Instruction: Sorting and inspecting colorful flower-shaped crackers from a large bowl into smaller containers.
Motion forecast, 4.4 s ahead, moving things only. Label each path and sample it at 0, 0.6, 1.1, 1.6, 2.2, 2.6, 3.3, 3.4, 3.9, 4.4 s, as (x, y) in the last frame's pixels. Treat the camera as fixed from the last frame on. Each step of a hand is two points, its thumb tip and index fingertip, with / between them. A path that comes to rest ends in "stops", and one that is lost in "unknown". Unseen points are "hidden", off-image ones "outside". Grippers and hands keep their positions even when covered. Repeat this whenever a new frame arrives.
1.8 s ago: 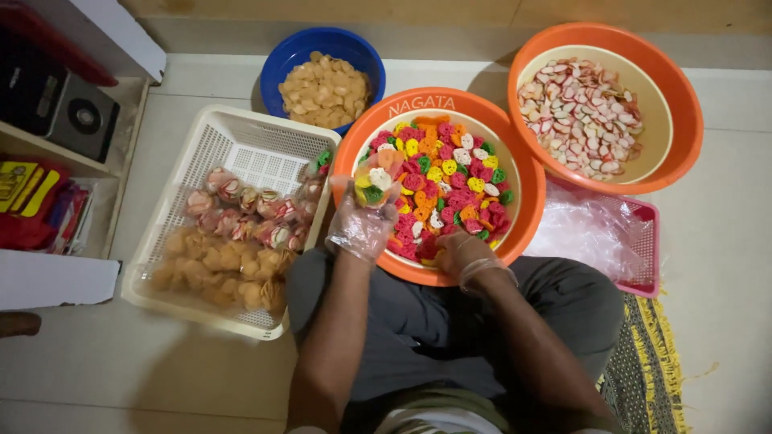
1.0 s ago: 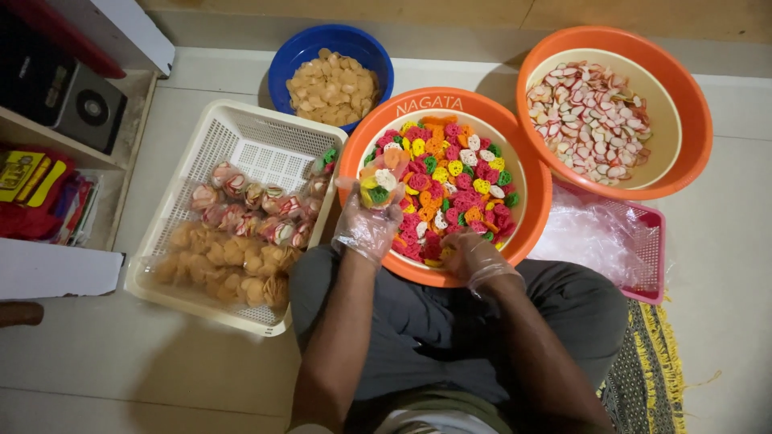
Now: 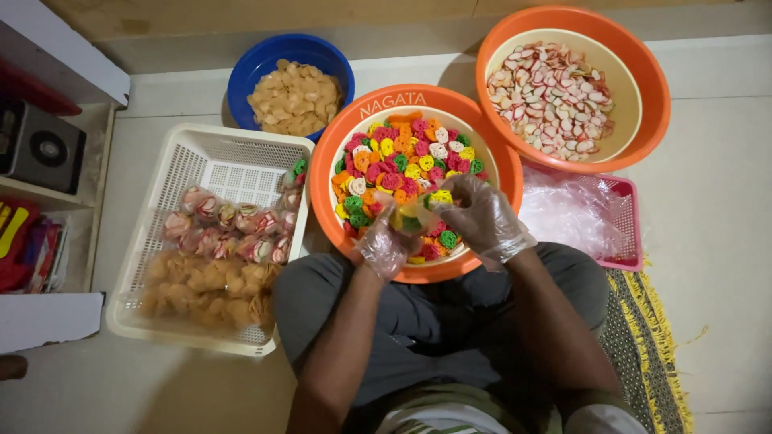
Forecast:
clear bag of yellow, green and white crackers: (410, 218) (409, 218) (412, 220) (416, 224) (408, 216) (411, 209) (410, 211) (409, 207) (432, 208) (441, 217)
handful of yellow flower crackers: (440, 199) (426, 202) (414, 214) (419, 215) (406, 212) (413, 197) (411, 204) (409, 202) (430, 203) hidden
left hand: (395, 199)/(408, 202) (399, 204)/(402, 200) (399, 203)/(408, 208) (404, 208)/(418, 217) (394, 203)/(403, 207) (397, 195)/(407, 202) (393, 194)/(407, 194) (392, 194)/(404, 192) (394, 193)/(406, 192) (425, 205)/(427, 178)
right hand: (430, 212)/(436, 193) (425, 208)/(430, 199) (421, 210)/(421, 206) (430, 210)/(423, 199) (415, 226)/(416, 221) (431, 208)/(426, 209) (418, 210)/(467, 148) (406, 223)/(445, 160) (447, 192)/(445, 186) (447, 201)/(445, 193)

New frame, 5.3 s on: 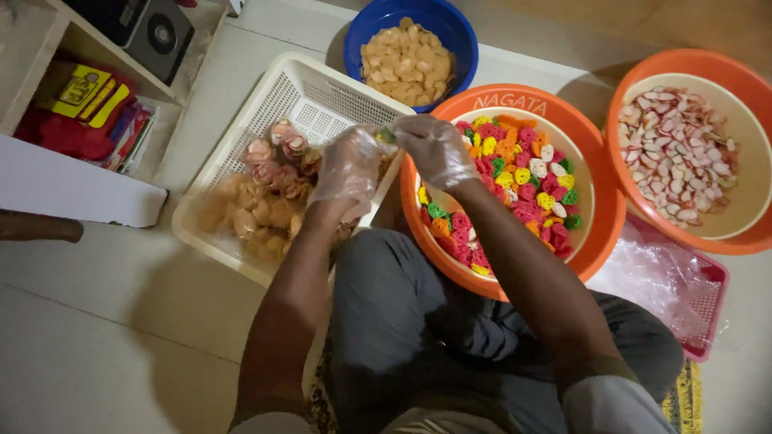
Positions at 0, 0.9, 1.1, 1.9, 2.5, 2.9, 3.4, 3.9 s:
clear bag of yellow, green and white crackers: (386, 140) (361, 142) (357, 148) (360, 161) stops
left hand: (385, 150)/(386, 153) (364, 169)/(351, 163) (356, 171)/(351, 169) (384, 177)/(369, 170) (505, 300)/(495, 284) (562, 340)/(559, 336) (584, 286)/(581, 273) (568, 278)/(564, 268)
right hand: (387, 136)/(386, 125) (365, 160)/(369, 145) (369, 157)/(365, 156) (471, 198)/(466, 185) (616, 334)/(609, 313) (745, 347)/(744, 328) (763, 400)/(747, 397) (675, 393)/(679, 395)

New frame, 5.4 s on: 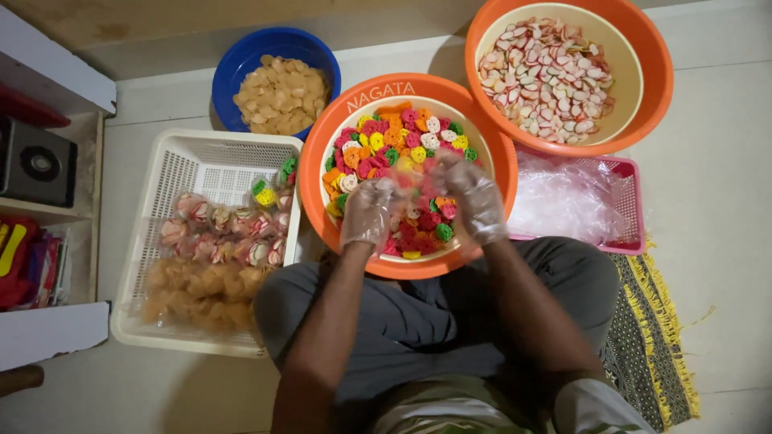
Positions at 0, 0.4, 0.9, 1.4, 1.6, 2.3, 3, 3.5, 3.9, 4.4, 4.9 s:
clear bag for pink, orange and green crackers: (415, 187) (421, 194) (422, 187) (420, 186) (414, 192) (412, 200) (385, 179) (373, 178) (375, 178) (378, 180) (392, 190)
handful of pink flower crackers: hidden hidden hidden hidden hidden hidden hidden hidden (423, 199) (450, 165) (435, 169)
left hand: (392, 185)/(393, 186) (404, 194)/(400, 193) (386, 186)/(392, 203) (390, 188)/(400, 191) (393, 201)/(393, 194) (393, 184)/(401, 192) (361, 179)/(362, 187) (364, 177)/(362, 185) (361, 181)/(360, 189) (359, 177)/(365, 184) (372, 184)/(383, 187)
right hand: (440, 168)/(436, 159) (447, 188)/(443, 183) (454, 171)/(450, 178) (454, 172)/(448, 177) (431, 194)/(449, 162) (434, 191)/(431, 177) (422, 202)/(427, 179) (411, 205)/(409, 191) (415, 200)/(414, 200) (428, 171)/(430, 160) (411, 181)/(415, 170)

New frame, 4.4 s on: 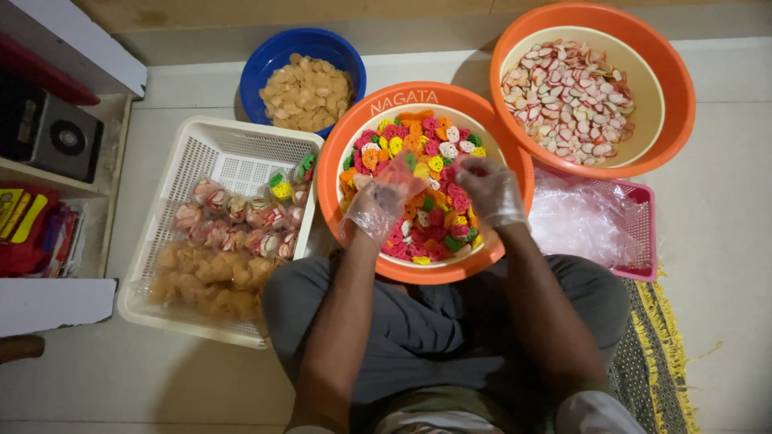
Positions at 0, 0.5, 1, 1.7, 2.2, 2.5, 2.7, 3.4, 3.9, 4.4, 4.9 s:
clear bag for pink, orange and green crackers: (397, 182) (411, 193) (415, 199) (397, 175) (344, 164) (342, 170) (340, 169) (353, 169) (352, 180) (358, 180) (366, 182)
handful of pink flower crackers: (472, 172) (457, 175) (459, 177) (391, 181) (339, 171) (338, 174) (337, 173) (349, 175) (348, 189) (355, 189) (362, 189)
left hand: (378, 178)/(384, 185) (390, 186)/(402, 190) (396, 186)/(400, 185) (375, 169)/(388, 166) (309, 162)/(338, 152) (310, 165)/(336, 156) (311, 165)/(338, 155) (333, 159)/(345, 157) (321, 158)/(353, 136) (341, 160)/(361, 153) (349, 168)/(358, 171)
right hand: (449, 177)/(452, 166) (433, 184)/(437, 174) (441, 190)/(443, 172) (452, 169)/(449, 166) (377, 241)/(373, 213) (359, 246)/(367, 227) (356, 254)/(379, 234) (371, 246)/(380, 237) (375, 258)/(382, 243) (387, 245)/(386, 240) (390, 234)/(383, 224)

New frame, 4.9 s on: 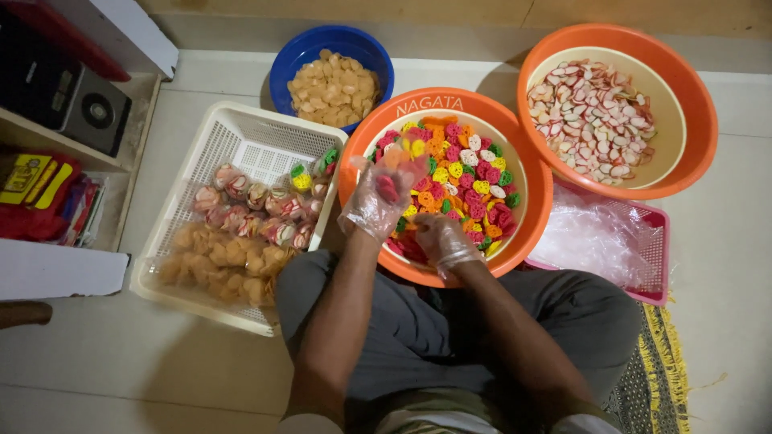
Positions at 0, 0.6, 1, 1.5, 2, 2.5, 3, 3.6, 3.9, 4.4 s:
clear bag for pink, orange and green crackers: (391, 180) (418, 188) (422, 190) (423, 196) (373, 171) (358, 169) (367, 173) (378, 173) (382, 175) (390, 176)
handful of pink flower crackers: (386, 187) (411, 196) (417, 198) (418, 202) (369, 181) (355, 178) (364, 182) (372, 184) (377, 186) (385, 186)
handful of orange flower crackers: (416, 225) (479, 156) (458, 167) (432, 191) (373, 164) (355, 162) (365, 166) (375, 167) (380, 169) (387, 171)
green flower cracker: hidden hidden hidden hidden hidden hidden hidden hidden (424, 208) (446, 187)
left hand: (376, 164)/(384, 169) (398, 164)/(406, 183) (395, 157)/(431, 179) (408, 167)/(432, 186) (352, 151)/(387, 154) (333, 154)/(352, 155) (342, 164)/(359, 164) (353, 153)/(372, 156) (360, 162)/(375, 165) (366, 165)/(380, 169)
right hand: (412, 232)/(405, 222) (484, 165)/(484, 150) (462, 175)/(463, 169) (443, 176)/(452, 170) (426, 180)/(429, 172) (386, 219)/(388, 205) (392, 210)/(396, 210) (406, 206)/(411, 198) (433, 195)/(438, 197) (455, 186)/(460, 182)

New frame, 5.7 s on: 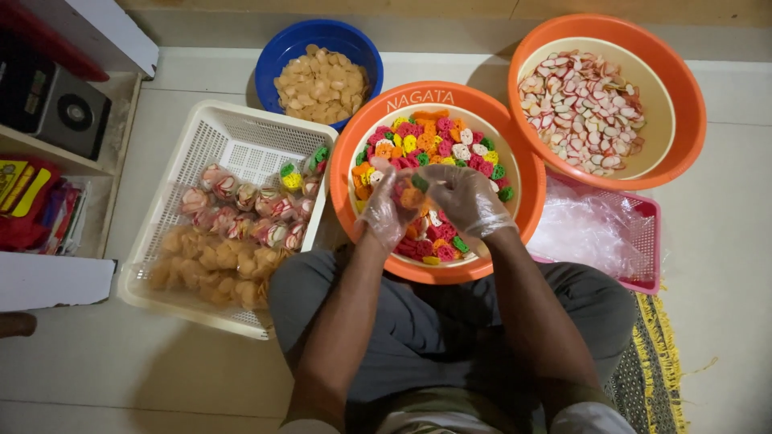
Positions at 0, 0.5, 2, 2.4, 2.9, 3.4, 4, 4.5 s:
clear bag for pink, orange and green crackers: (410, 193) (398, 174) (398, 186) (406, 190) (413, 188) (400, 179) stops
handful of orange flower crackers: (411, 198) (395, 179) (398, 192) (405, 195) (409, 197) (394, 188) stops
green flower cracker: (420, 182) (402, 161) (400, 172) (408, 177) hidden hidden hidden hidden
green flower cracker: hidden hidden (427, 167) (417, 174) (417, 181) (402, 174) stops
left hand: (392, 164)/(413, 167) (378, 154)/(394, 157) (365, 164)/(379, 168) (384, 162)/(398, 173) (404, 170)/(411, 176) (373, 164)/(387, 172) (365, 165)/(379, 171) (366, 166)/(381, 169)
right hand: (433, 186)/(421, 171) (455, 154)/(452, 144) (434, 159)/(435, 160) (416, 174)/(420, 168) (417, 181)/(417, 173) (425, 217)/(426, 216) (411, 223)/(420, 230) (455, 157)/(456, 160)

